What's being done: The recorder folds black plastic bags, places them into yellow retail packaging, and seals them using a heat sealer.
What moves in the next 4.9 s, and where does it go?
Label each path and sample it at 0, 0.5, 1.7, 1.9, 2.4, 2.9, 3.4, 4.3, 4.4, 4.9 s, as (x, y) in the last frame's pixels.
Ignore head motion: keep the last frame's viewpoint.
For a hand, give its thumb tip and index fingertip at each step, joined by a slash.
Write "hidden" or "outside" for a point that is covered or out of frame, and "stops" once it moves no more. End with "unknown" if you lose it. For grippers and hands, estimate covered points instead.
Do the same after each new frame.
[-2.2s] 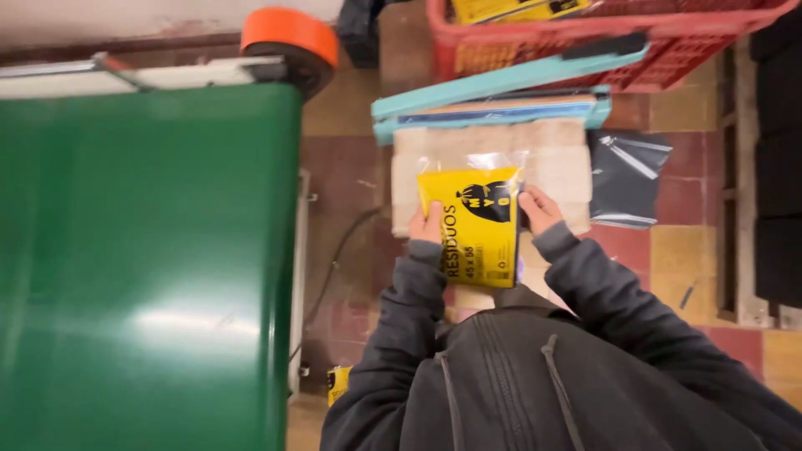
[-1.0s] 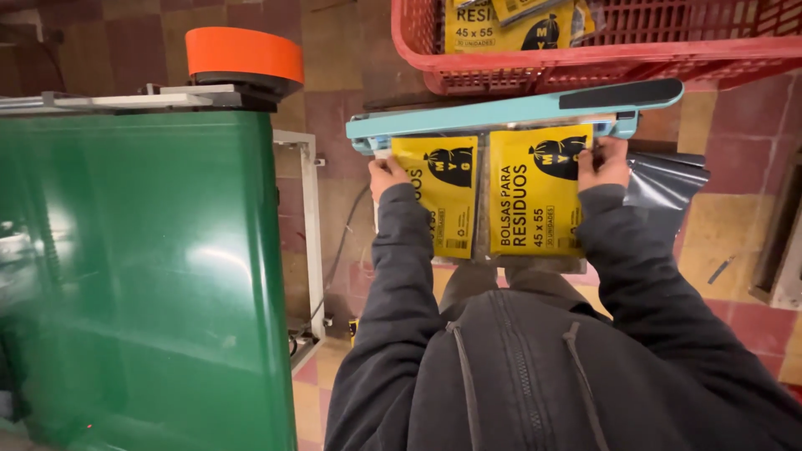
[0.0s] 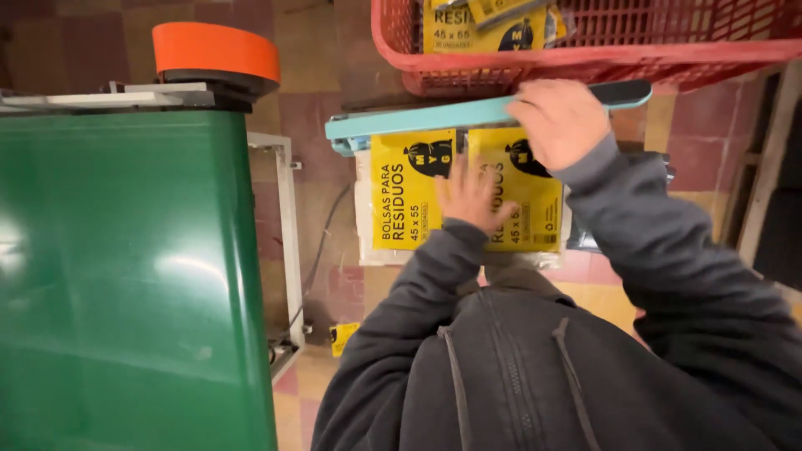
yellow retail package of bags: (414, 190) (414, 190) (414, 190) (414, 190) (414, 190) (419, 183) (430, 192) (444, 234) (445, 231) outside
yellow retail package of bags: (516, 192) (516, 192) (516, 192) (516, 192) (516, 192) (516, 192) (530, 184) (468, 238) (469, 239) outside
teal heat sealer arm: (489, 111) (454, 121) (471, 114) (467, 113) (459, 113) (447, 106) (471, 118) stops
left hand: (507, 202)/(482, 166) (535, 207)/(523, 162) (460, 188)/(418, 160) (456, 212)/(412, 187) (439, 257)/(403, 233) (421, 194)/(374, 181) (419, 194)/(401, 183) (434, 242)/(415, 225) (436, 243)/(419, 224) (393, 245)/(369, 226)
right hand: (526, 124)/(516, 105) (505, 115)/(502, 102) (514, 105)/(509, 94) (511, 104)/(506, 93) (506, 104)/(501, 90) (507, 97)/(504, 84) (550, 172)/(577, 161) (463, 233)/(449, 148) (469, 236)/(451, 161) outside

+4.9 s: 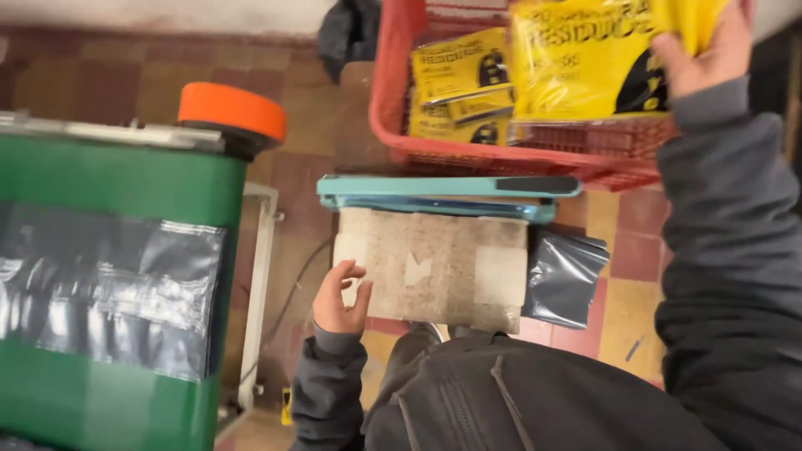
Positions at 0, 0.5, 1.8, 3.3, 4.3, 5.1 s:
stack of black plastic bags: (107, 288) (107, 288) (107, 288) (107, 288) (107, 288) (128, 284)
left hand: (369, 282)/(350, 261) (254, 410)/(233, 408) outside outside outside (204, 362)/(180, 344)

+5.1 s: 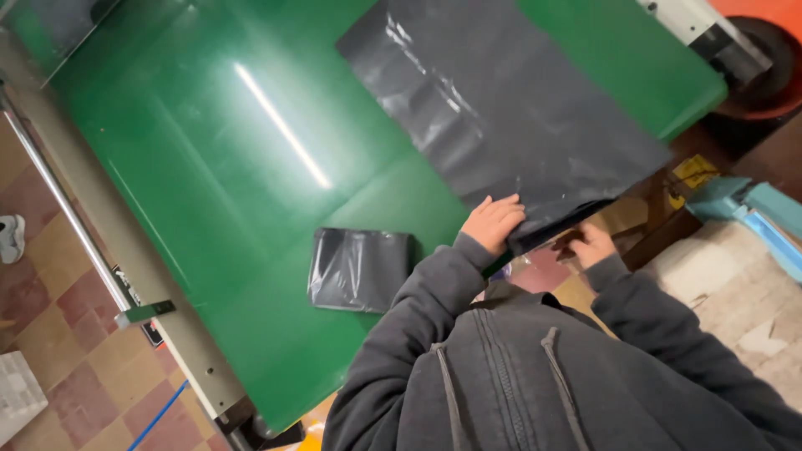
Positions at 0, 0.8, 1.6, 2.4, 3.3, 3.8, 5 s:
stack of black plastic bags: (501, 113) (465, 67) (486, 89) (500, 123) (549, 131) (480, 231) (476, 195)
left hand: (511, 240)/(523, 210) (407, 148)/(408, 149) (394, 152)/(394, 160) (492, 201)/(454, 158) (507, 123)/(471, 121) (449, 244)/(431, 236) (297, 411)/(297, 407)
right hand: (578, 241)/(570, 223) outside (561, 110)/(546, 104) (509, 115)/(516, 66) (577, 149)/(571, 154) (499, 167)/(501, 142) (506, 176)/(503, 166)

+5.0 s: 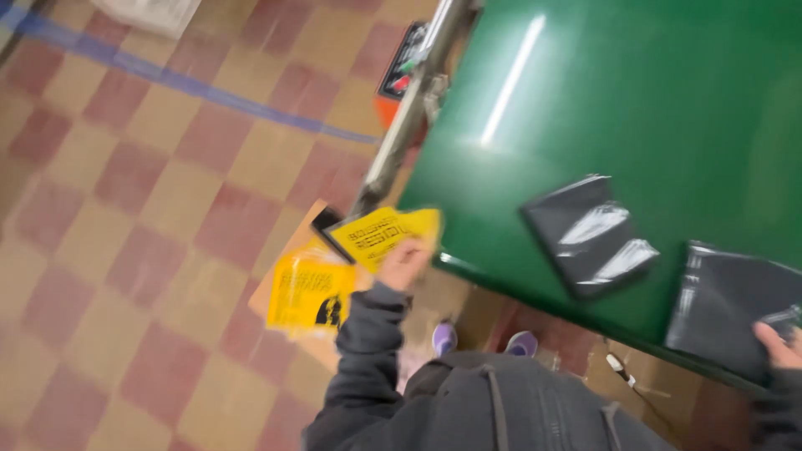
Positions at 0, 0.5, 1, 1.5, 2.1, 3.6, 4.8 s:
stack of black plastic bags: (589, 237) (589, 237) (589, 237) (589, 237) (589, 237) (602, 247) (583, 270)
stack of black plastic bags: (736, 311) (747, 396) (708, 336) (732, 322) (701, 314) hidden hidden
yellow retail package of bags: (386, 236) (781, 227) outside (794, 216) (719, 224) (735, 271) (735, 271)
yellow retail package of bags: (311, 294) (311, 294) (311, 294) (311, 294) (311, 294) (311, 294) (297, 283)
left hand: (428, 259)/(428, 256) (705, 289)/(711, 269) (758, 290)/(762, 268) (742, 292)/(741, 274) (658, 274)/(659, 265) (597, 213)/(589, 197) (328, 286)/(328, 288)
right hand: (767, 328)/(761, 319) (791, 419)/(784, 401) (733, 353)/(736, 348) (765, 307)/(765, 304) (765, 292)/(754, 297) (667, 263)/(703, 238) (598, 281)/(603, 278)

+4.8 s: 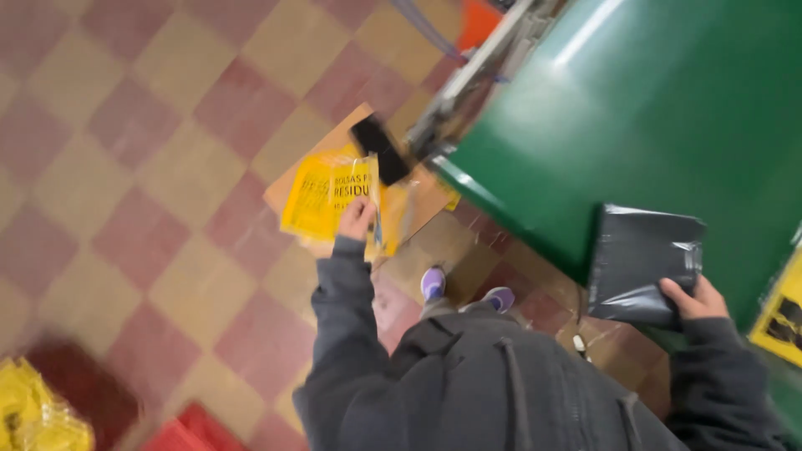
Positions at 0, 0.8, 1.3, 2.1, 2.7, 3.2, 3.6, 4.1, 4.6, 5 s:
stack of black plastic bags: (644, 266) (672, 296) (615, 274) (626, 274) hidden hidden hidden hidden hidden hidden
yellow retail package of bags: (783, 307) (783, 307) (783, 307) (783, 307) (783, 307) outside outside outside hidden hidden
yellow retail package of bags: (345, 194) (660, 164) (667, 163) (661, 190) outside outside outside outside outside outside
left hand: (380, 207)/(379, 209) (667, 223)/(661, 215) (697, 230)/(701, 221) (603, 222)/(603, 219) outside outside outside outside outside outside
right hand: (664, 282)/(667, 280) (707, 322)/(714, 308) (644, 283)/(660, 270) (708, 260)/(700, 265) outside outside outside outside outside outside

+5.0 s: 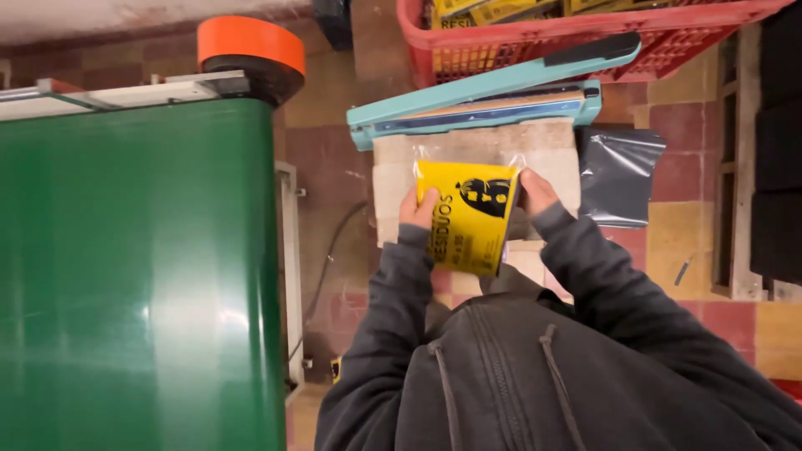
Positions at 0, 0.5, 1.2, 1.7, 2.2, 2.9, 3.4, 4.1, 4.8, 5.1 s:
teal heat sealer arm: (495, 83) (495, 83) (495, 83) (495, 83) (495, 83) (495, 83) (469, 106) stops
yellow retail package of bags: hidden hidden hidden (552, 175) (534, 170) (535, 152) stops
yellow retail package of bags: (466, 215) (457, 209) (451, 210) (442, 191) (438, 179) (441, 164) stops
left hand: (434, 195)/(436, 185) (416, 175)/(419, 176) (409, 177)/(405, 180) (400, 150)/(395, 156) (395, 139)/(390, 145) (449, 139)/(433, 132) (543, 172)/(532, 131) (533, 227)/(536, 201) (562, 204)/(539, 159) (538, 240)/(525, 203)
right hand: (525, 172)/(504, 172) (503, 176)/(495, 168) (491, 182)/(488, 169) (589, 133)/(592, 120) (576, 127)/(585, 111) (578, 96)/(589, 79) (510, 85)/(509, 72) stops

